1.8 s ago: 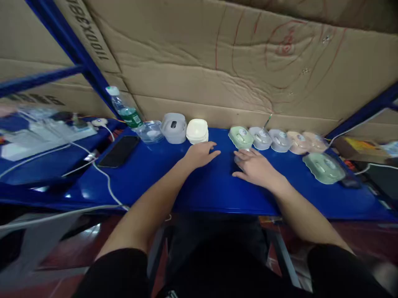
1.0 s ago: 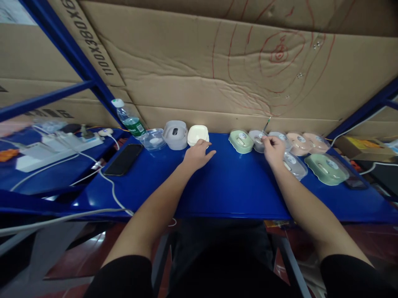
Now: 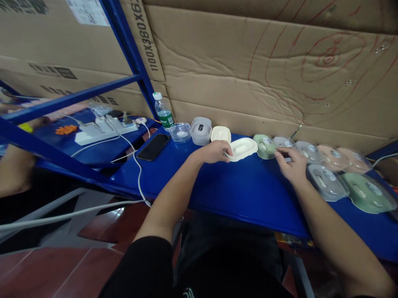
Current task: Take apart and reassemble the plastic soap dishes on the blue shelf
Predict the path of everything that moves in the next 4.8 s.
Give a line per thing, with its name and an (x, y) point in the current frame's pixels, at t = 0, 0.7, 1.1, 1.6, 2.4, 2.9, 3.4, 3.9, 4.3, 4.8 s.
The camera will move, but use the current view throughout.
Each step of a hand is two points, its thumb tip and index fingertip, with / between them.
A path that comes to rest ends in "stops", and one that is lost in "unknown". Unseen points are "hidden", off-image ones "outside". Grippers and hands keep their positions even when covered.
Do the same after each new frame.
cream soap dish base: (241, 149) (241, 165) (242, 165) (247, 169) (248, 177) hidden hidden hidden hidden hidden
gray slotted soap dish tray: (201, 129) (202, 125) (200, 128) (235, 131) (248, 166) stops
clear soap dish lid: (180, 131) (180, 131) (180, 131) (180, 131) (180, 131) (180, 131) (183, 129) (186, 130) (210, 113) (252, 153)
left hand: (228, 161)/(231, 158) (210, 136)/(209, 130) (202, 139)/(199, 133) (223, 130)/(220, 131) (237, 159)/(227, 164) (238, 151)/(227, 157) (188, 138)/(187, 134) (186, 132)/(183, 128) (204, 121)/(203, 113) (246, 152)/(248, 141)
right hand: (275, 153)/(275, 151) (250, 176)/(246, 165) (252, 176)/(250, 170) (253, 169)/(256, 152) (256, 165)/(257, 160) (251, 183)/(251, 157) (251, 182)/(251, 156) (251, 182)/(251, 156) (252, 179)/(253, 153) (265, 158)/(266, 149)

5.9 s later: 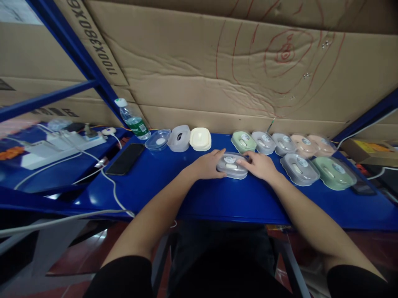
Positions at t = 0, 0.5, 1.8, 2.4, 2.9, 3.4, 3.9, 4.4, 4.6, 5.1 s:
gray slotted soap dish tray: (233, 166) (230, 164) (230, 165) (231, 163) (231, 164) (230, 164) (237, 168) (280, 170) stops
clear soap dish lid: (233, 163) (229, 162) (228, 162) (229, 161) (229, 161) (229, 161) (236, 166) (279, 168) stops
cream soap dish base: (200, 138) (200, 138) (200, 138) (200, 138) (200, 138) (200, 138) (200, 138) (200, 138) (200, 139) (220, 143)
left hand: (227, 176)/(226, 150) (224, 175)/(227, 150) (222, 175)/(225, 148) (224, 171)/(225, 148) (221, 171)/(225, 149) (222, 171)/(226, 150) (220, 158)/(220, 149) (202, 151)/(202, 145) (200, 149)/(201, 146) (210, 146)/(206, 143)
right hand: (236, 161)/(241, 157) (233, 178)/(232, 150) (234, 178)/(234, 148) (237, 177)/(235, 148) (235, 176)/(229, 153) (235, 176)/(230, 151) (234, 175)/(228, 165) (233, 165)/(232, 160) (237, 158)/(237, 158) (241, 153)/(244, 142)

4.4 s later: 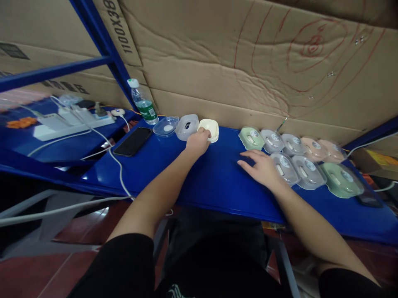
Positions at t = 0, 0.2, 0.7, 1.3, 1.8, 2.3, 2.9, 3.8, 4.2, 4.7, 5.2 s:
cream soap dish base: (208, 130) (208, 130) (229, 136) (230, 165) (230, 165) (230, 167) hidden hidden hidden hidden hidden
gray slotted soap dish tray: (187, 127) (187, 127) (187, 127) (187, 127) (190, 124) (233, 146) (232, 164) (231, 158) stops
clear soap dish lid: (166, 127) (166, 127) (166, 127) (166, 127) (166, 127) (166, 127) (166, 127) (166, 127) (166, 127) (166, 123) (223, 129)
left hand: (208, 143)/(209, 138) (207, 141)/(208, 138) (218, 138)/(215, 135) (211, 137)/(208, 133) (194, 130)/(192, 128) (224, 136)/(220, 137) (225, 151)/(218, 157) (222, 151)/(218, 152) (186, 120)/(185, 118) (169, 130)/(170, 127) (213, 123)/(213, 118)
right hand: (239, 160)/(239, 155) (243, 153)/(243, 154) (248, 149)/(252, 139) (239, 161)/(240, 160) (239, 163)/(239, 160) (239, 162)/(250, 134) (238, 180)/(236, 151) (236, 173)/(237, 148) (235, 172)/(238, 148) (236, 172)/(238, 148) (237, 169)/(246, 136)

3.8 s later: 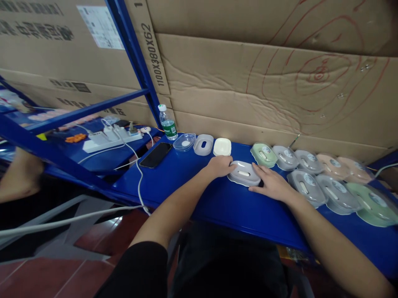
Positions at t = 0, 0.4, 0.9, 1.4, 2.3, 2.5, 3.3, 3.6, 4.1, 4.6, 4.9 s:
gray slotted soap dish tray: (244, 173) (244, 173) (243, 173) (244, 172) (244, 172) (244, 172) (241, 164) (246, 161) (247, 155) (244, 150) (244, 150)
clear soap dish lid: (184, 142) (184, 142) (186, 139) (237, 145) (244, 169) (244, 169) (241, 161) (246, 159) (247, 153) (243, 148) (243, 148)
cream soap dish base: (222, 147) (222, 147) (222, 147) (222, 147) (222, 147) (222, 147) (222, 147) (222, 147) (226, 148) (231, 168) (245, 175)
left hand: (236, 166)/(231, 166) (204, 137)/(202, 135) (187, 145)/(188, 143) (228, 140)/(228, 135) (239, 159)/(229, 168) (237, 158)/(230, 166) (237, 162)/(230, 154) (242, 160)/(234, 153) (233, 161)/(229, 156) (239, 174)/(233, 172) (237, 186)/(240, 185)
right hand: (249, 188)/(250, 163) (249, 187)/(251, 163) (249, 188)/(251, 163) (250, 184)/(259, 152) (249, 182)/(251, 159) (248, 184)/(250, 158) (253, 172)/(254, 157) (250, 173)/(248, 163) (247, 178)/(249, 161) (247, 178)/(248, 159) (247, 180)/(245, 164)

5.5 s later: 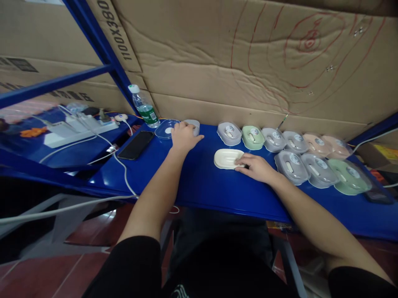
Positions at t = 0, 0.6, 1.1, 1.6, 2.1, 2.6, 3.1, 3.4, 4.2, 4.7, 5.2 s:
cream soap dish base: (229, 159) (229, 160) (230, 166) (230, 169) hidden hidden hidden hidden hidden hidden hidden
gray slotted soap dish tray: (191, 128) (198, 134) (209, 131) (239, 151) (230, 164) stops
clear soap dish lid: (167, 129) (167, 129) (167, 129) (167, 129) (167, 129) (178, 136) (208, 127) (248, 150) (236, 158) stops
left hand: (203, 136)/(194, 129) (202, 146)/(196, 142) (209, 124)/(203, 129) (224, 139)/(228, 136) (223, 155)/(216, 159) (199, 139)/(191, 134) (204, 127)/(200, 129) (226, 142)/(222, 144) (224, 153)/(218, 156) (226, 153)/(220, 155) (226, 150)/(223, 153)
right hand: (236, 169)/(234, 166) (236, 170)/(233, 164) (239, 160)/(238, 147) (251, 145)/(248, 143) (243, 159)/(241, 157) (238, 158)/(241, 150) (239, 157)/(244, 143) (237, 167)/(246, 133) (235, 174)/(235, 147) (235, 177)/(236, 147) (235, 175)/(235, 144)

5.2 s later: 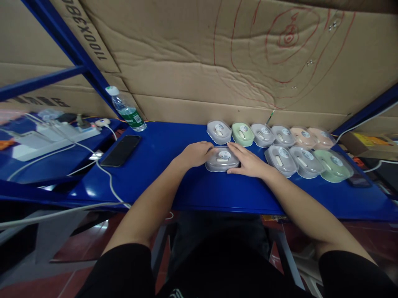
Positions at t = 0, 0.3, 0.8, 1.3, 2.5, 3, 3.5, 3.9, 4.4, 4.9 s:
black smartphone: (121, 151) (121, 151) (119, 150) (130, 146) stops
left hand: (216, 149)/(214, 152) (215, 142)/(212, 147) (152, 131)/(145, 142) (160, 139)/(150, 141) (211, 152)/(211, 146) (210, 152)/(212, 146) (211, 152)/(212, 146) (210, 152)/(212, 146) (210, 152)/(212, 146) (216, 163)/(216, 145)
right hand: (227, 174)/(225, 143) (229, 172)/(225, 142) (227, 173)/(220, 152) (227, 172)/(220, 152) stops

